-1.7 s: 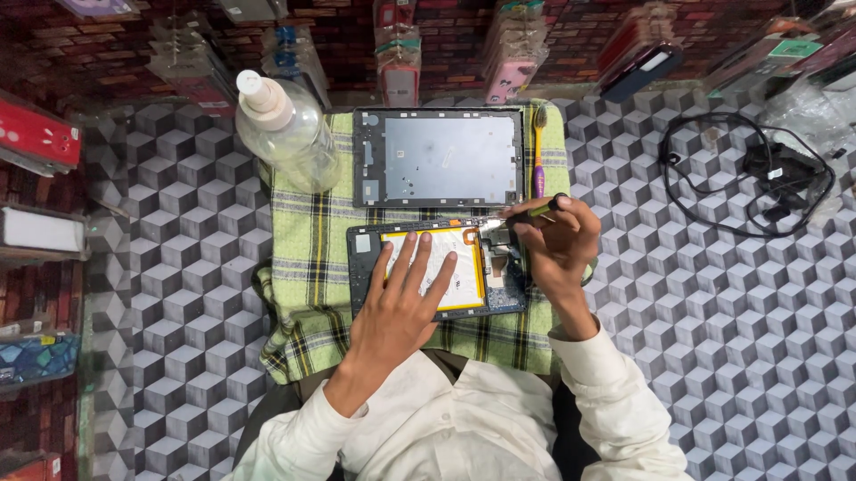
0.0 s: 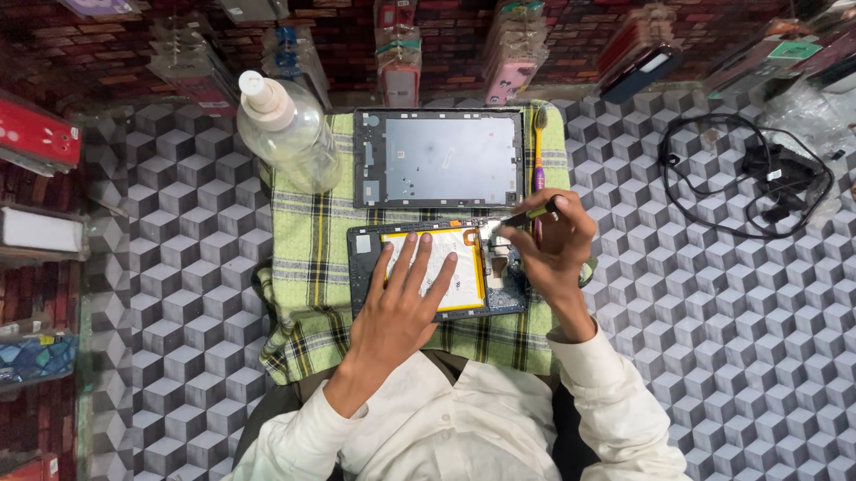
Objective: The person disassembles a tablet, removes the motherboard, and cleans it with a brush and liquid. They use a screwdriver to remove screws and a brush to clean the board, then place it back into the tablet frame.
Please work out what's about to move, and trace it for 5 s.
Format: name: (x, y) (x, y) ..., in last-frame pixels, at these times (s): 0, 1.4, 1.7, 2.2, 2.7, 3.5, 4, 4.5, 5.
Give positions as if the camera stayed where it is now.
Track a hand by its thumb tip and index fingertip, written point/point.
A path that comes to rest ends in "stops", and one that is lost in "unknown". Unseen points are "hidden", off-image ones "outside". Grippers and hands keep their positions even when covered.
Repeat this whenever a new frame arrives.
black and green screwdriver: (527, 216) (527, 216) (530, 215) (534, 213) (535, 213) (539, 213) (546, 211) (555, 205) (574, 198)
left hand: (435, 320)/(452, 255) (434, 317)/(452, 255) (434, 317)/(451, 256) (433, 319)/(451, 256) (433, 317)/(451, 256) (435, 319)/(450, 256) (457, 287)/(442, 241) (492, 246)/(484, 221) (430, 203)/(429, 198)
right hand: (509, 229)/(558, 202) (505, 230)/(556, 201) (513, 230)/(561, 202) (514, 225)/(560, 194) (518, 226)/(562, 194) (524, 225)/(579, 197) (524, 221)/(588, 193) (530, 220)/(601, 181) (549, 209)/(624, 174)

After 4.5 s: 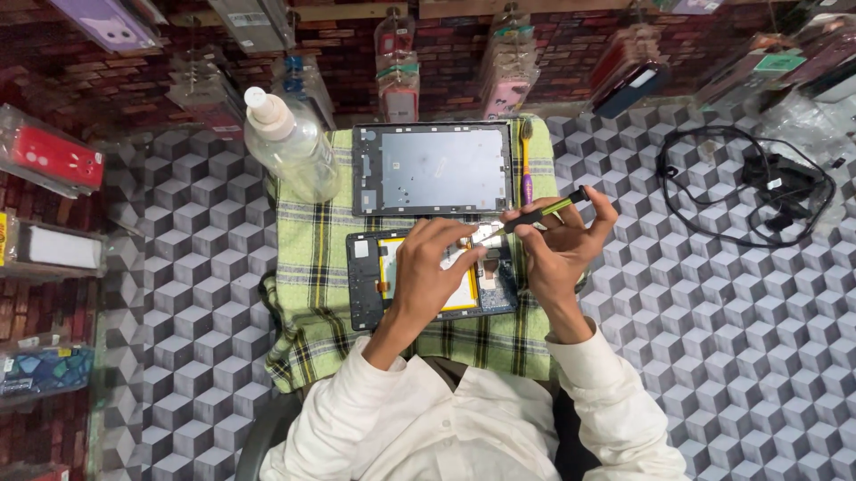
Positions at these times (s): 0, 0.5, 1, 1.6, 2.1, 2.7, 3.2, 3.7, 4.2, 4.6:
black and green screwdriver: (540, 212) (557, 205) (566, 200) (574, 197) (585, 193) (564, 200) (564, 200) (571, 205) (495, 259) (485, 261)
left hand: (483, 253)/(474, 230) (424, 214)/(423, 210) (388, 196)/(390, 187) (396, 195)/(395, 187) (466, 272)/(464, 247) (483, 277)/(480, 249) (482, 280)/(483, 251) (483, 283)/(481, 247) (479, 297)/(467, 225) (492, 313)/(461, 225)
right hand: (517, 227)/(581, 188) (535, 217)/(602, 182) (546, 208)/(615, 175) (550, 207)/(620, 175) (562, 202)/(632, 174) (543, 209)/(608, 173) (545, 210)/(608, 172) (549, 219)/(607, 175) (477, 276)/(498, 260) (478, 276)/(491, 264)

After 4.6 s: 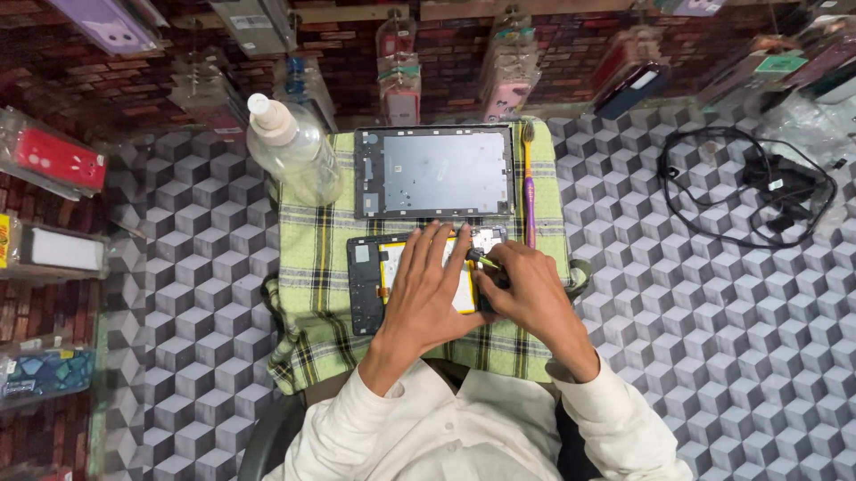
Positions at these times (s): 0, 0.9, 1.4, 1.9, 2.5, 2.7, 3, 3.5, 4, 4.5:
black and green screwdriver: (487, 262) (538, 230) (525, 236) (567, 234) (564, 264) (560, 268) (552, 282) (517, 298) (528, 292) (513, 288)
right hand: (480, 277)/(492, 265) (521, 252)/(529, 226) (515, 250)/(519, 229) (565, 225)/(547, 230) (557, 253)/(555, 252) (550, 257)/(551, 259) (539, 271)/(541, 268) (509, 300)/(512, 289) (523, 284)/(520, 273) (507, 292)/(510, 278)

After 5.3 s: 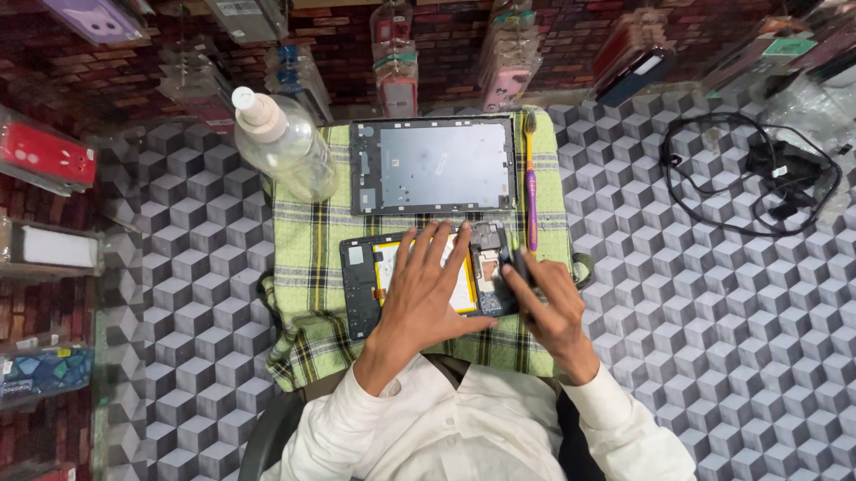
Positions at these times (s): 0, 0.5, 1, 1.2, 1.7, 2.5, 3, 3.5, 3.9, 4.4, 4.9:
black and green screwdriver: (526, 274) (538, 257) (523, 236) (521, 243) (532, 228) (524, 227) (534, 204) (513, 188) (515, 220) (521, 185) (484, 171)
small speaker module with metal bracket: (488, 237) (488, 237) (487, 235) (488, 238) (490, 233) (487, 237) (493, 228) (491, 225) (489, 222) (475, 207) (458, 212)
left hand: (492, 325)/(462, 224) (494, 327)/(460, 220) (495, 325)/(459, 224) (495, 324)/(460, 225) (494, 325)/(460, 225) (494, 326)/(461, 223) (496, 326)/(463, 223) (495, 327)/(461, 225) (496, 326)/(462, 224) (497, 328)/(462, 225) (502, 304)/(464, 217)
right hand: (519, 286)/(510, 263) (536, 272)/(531, 255) (510, 255)/(508, 241) (513, 261)/(506, 249) (514, 246)/(514, 235) (497, 258)/(507, 238) (529, 231)/(520, 216) (515, 221)/(503, 203) (505, 253)/(504, 237) (524, 223)/(509, 202) (497, 210)/(475, 190)

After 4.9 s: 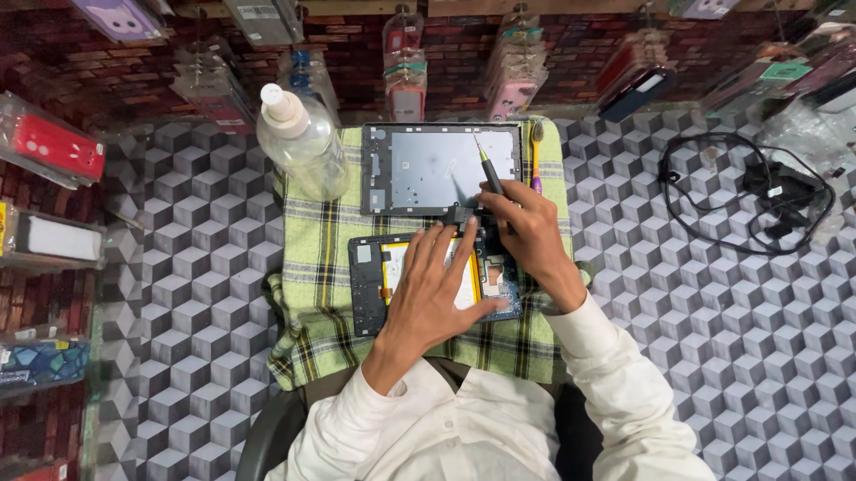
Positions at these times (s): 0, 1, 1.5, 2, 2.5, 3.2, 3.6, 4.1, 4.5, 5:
black and green screwdriver: (491, 176) (533, 275) (519, 269) (515, 267) (540, 280) (527, 277) (520, 269) stops
left hand: (504, 306)/(471, 219) (490, 277)/(472, 222) (491, 277)/(471, 221) (490, 276)/(470, 221) (491, 277)/(471, 221) (491, 277)/(471, 222) (492, 277)/(470, 221) (469, 265)/(468, 220) stops
right hand: (502, 215)/(482, 194) (527, 298)/(521, 285) (515, 298)/(512, 285) (510, 297)/(507, 285) (528, 295)/(536, 261) (522, 299)/(526, 262) (516, 297)/(520, 261) (516, 289)/(521, 258) (508, 295)/(521, 285) (494, 327)/(520, 275)

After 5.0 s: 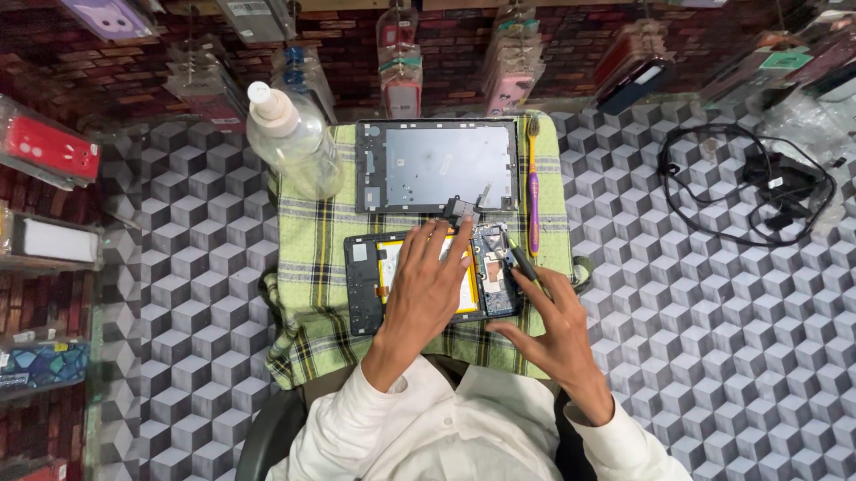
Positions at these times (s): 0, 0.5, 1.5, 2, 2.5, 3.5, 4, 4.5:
black and green screwdriver: (523, 263) (525, 263) (542, 263) (544, 264) (546, 263) (544, 262) (541, 258) (525, 257)
opened tablet body with yellow-edged battery: (432, 279) (432, 280) (432, 278) (432, 277) (432, 278) (416, 273) (405, 280) (383, 288)
blue motherboard: (498, 274) (501, 275) (516, 273) (518, 273) (520, 273) (520, 271) (517, 268) (502, 267)
small speaker module with metal bracket: (460, 208) (460, 208) (460, 208) (460, 208) (460, 208) (444, 203) (435, 206) (413, 215)
left hand: (466, 262)/(465, 218) (465, 261)/(465, 218) (447, 335)/(448, 253) (443, 339)/(432, 237) (443, 339)/(430, 231) (424, 325)/(425, 225) (420, 334)/(409, 234) (396, 341)/(385, 244)
right hand: (492, 326)/(517, 273) (504, 320)/(519, 274) (517, 318)/(534, 274) (518, 318)/(535, 274) (519, 318)/(537, 274) (523, 318)/(538, 275) (521, 313)/(534, 271) (511, 310)/(520, 269)

